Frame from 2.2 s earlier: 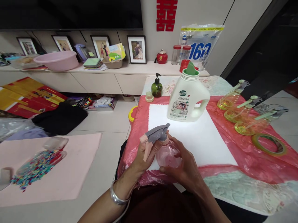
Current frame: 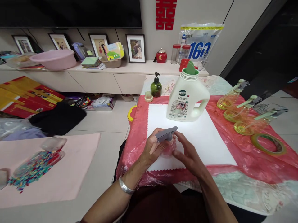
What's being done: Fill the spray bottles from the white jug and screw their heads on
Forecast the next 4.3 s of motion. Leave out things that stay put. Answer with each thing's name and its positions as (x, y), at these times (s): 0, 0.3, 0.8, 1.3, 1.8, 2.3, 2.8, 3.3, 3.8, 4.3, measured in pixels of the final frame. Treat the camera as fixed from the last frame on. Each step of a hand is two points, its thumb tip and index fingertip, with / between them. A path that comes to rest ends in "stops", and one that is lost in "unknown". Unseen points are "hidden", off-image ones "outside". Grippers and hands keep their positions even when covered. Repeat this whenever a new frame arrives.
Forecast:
grey and pink spray head: (165, 134) (166, 133) (169, 133) (170, 133) (172, 133) (173, 136) (170, 139) (167, 140) stops
left hand: (171, 140)/(172, 135) (170, 139)/(168, 133) (166, 138)/(167, 133) (165, 135)/(166, 137) (165, 136)/(163, 133) (163, 135)/(163, 132) (165, 137)/(163, 132) (163, 134)/(164, 131) (168, 136)/(164, 129) (165, 133)/(163, 131)
right hand: (170, 150)/(170, 130) (170, 139)/(163, 129) (166, 143)/(168, 135) (169, 141)/(168, 135) (170, 141)/(166, 135) (171, 141)/(165, 134) (171, 142)/(166, 134) (167, 143)/(166, 133) (166, 142)/(167, 135) (167, 142)/(165, 134)

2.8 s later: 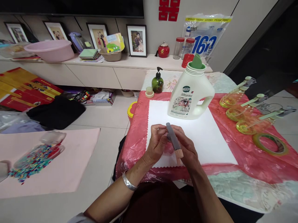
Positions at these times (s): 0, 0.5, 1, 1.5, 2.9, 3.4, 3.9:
pink clear spray bottle: (169, 147) (169, 146) (169, 146) (169, 146) (159, 87) (160, 88) (159, 92)
grey and pink spray head: (173, 138) (170, 139) (170, 139) (169, 139) (160, 74) (162, 75) (164, 76)
left hand: (168, 135)/(165, 130) (165, 132)/(166, 129) (171, 134)/(165, 127) (167, 131)/(165, 128) (163, 93)/(157, 85) (164, 92)/(155, 88) (161, 105)/(157, 97)

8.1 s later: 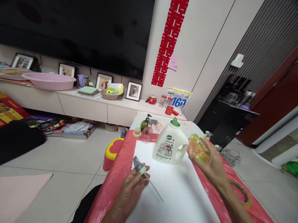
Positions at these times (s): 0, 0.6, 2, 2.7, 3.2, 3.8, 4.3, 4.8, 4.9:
yellow clear spray bottle: (199, 149) (191, 125) (192, 116) (189, 111) (198, 140) (173, 196) (156, 197) stops
grey and green spray head: (139, 166) (141, 171) (142, 172) (142, 171) (139, 168) (130, 161) (149, 169) (155, 172) (154, 172)
left hand: (141, 172)/(143, 166) (143, 179)/(146, 174) (144, 179)/(147, 173) (143, 178)/(147, 173) (141, 173)/(142, 168) (135, 165)/(134, 160) (155, 184)/(153, 173) (158, 185)/(156, 176) (157, 185)/(156, 175)
right hand: (191, 154)/(200, 139) (194, 129)/(191, 117) (197, 118)/(185, 112) (188, 114)/(181, 111) (194, 148)/(194, 130) (174, 207)/(172, 180) (148, 210)/(154, 176) (151, 208)/(156, 175) (154, 206)/(158, 175)

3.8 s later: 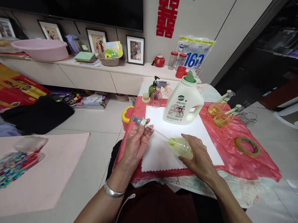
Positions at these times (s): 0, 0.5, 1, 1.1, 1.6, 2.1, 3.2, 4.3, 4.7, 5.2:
yellow clear spray bottle: (182, 147) (167, 147) (168, 147) (168, 147) (174, 149) (174, 148) (173, 149) (172, 147) (171, 148) (173, 149)
grey and green spray head: (140, 121) (158, 127) (165, 130) (164, 130) (181, 134) (182, 135) (183, 139) (184, 139) (181, 139) (182, 141)
left hand: (145, 124)/(143, 120) (165, 138)/(163, 130) (168, 140)/(166, 133) (167, 139)/(166, 132) (177, 142)/(177, 135) (176, 143)/(179, 136) (173, 145)/(179, 139) (177, 145)/(177, 139) (173, 143)/(174, 137) (169, 137)/(171, 138)
right hand: (183, 154)/(182, 136) (161, 155)/(165, 133) (162, 154)/(167, 132) (165, 153)/(169, 132) (178, 142)/(175, 131) (178, 143)/(177, 134) (174, 146)/(177, 137) (180, 145)/(175, 135) (172, 146)/(177, 137) (177, 146)/(175, 137)

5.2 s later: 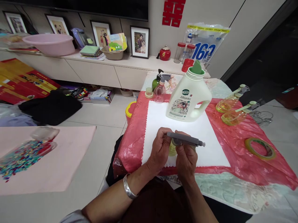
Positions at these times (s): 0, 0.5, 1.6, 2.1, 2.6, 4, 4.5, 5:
yellow clear spray bottle: (174, 147) (173, 148) (173, 148) (172, 148) (172, 149) (182, 141) (181, 107) (180, 86)
grey and green spray head: (184, 139) (186, 138) (184, 138) (182, 136) (182, 138) (214, 135) (198, 92) (190, 72)
left hand: (170, 135)/(172, 136) (174, 138)/(174, 135) (173, 138)/(170, 132) (171, 135)/(169, 131) (168, 132)/(168, 131) (164, 136)/(167, 133) (151, 117)/(153, 114) (149, 117)/(153, 112)
right hand: (178, 144)/(177, 134) (178, 145)/(175, 134) (175, 144)/(178, 131) (173, 143)/(179, 131) (172, 144)/(178, 134) (180, 145)/(190, 133) unknown

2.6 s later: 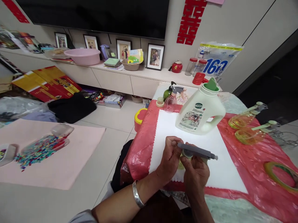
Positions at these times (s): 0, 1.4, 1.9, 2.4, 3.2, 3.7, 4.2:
yellow clear spray bottle: (183, 161) (193, 154) (192, 117) (191, 96) (182, 93) stops
grey and green spray head: (196, 151) (230, 152) (210, 104) (202, 84) (188, 82) stops
grey and green spray head: (272, 125) (272, 125) (272, 125) (272, 125) (272, 125) (272, 125) (265, 126)
left hand: (181, 144)/(179, 142) (174, 146)/(177, 143) (160, 126)/(163, 122) (159, 126)/(163, 121) (159, 126)/(162, 121) (160, 125)/(160, 122) (161, 126)/(160, 123)
right hand: (182, 156)/(188, 146) (190, 159)/(201, 146) unknown

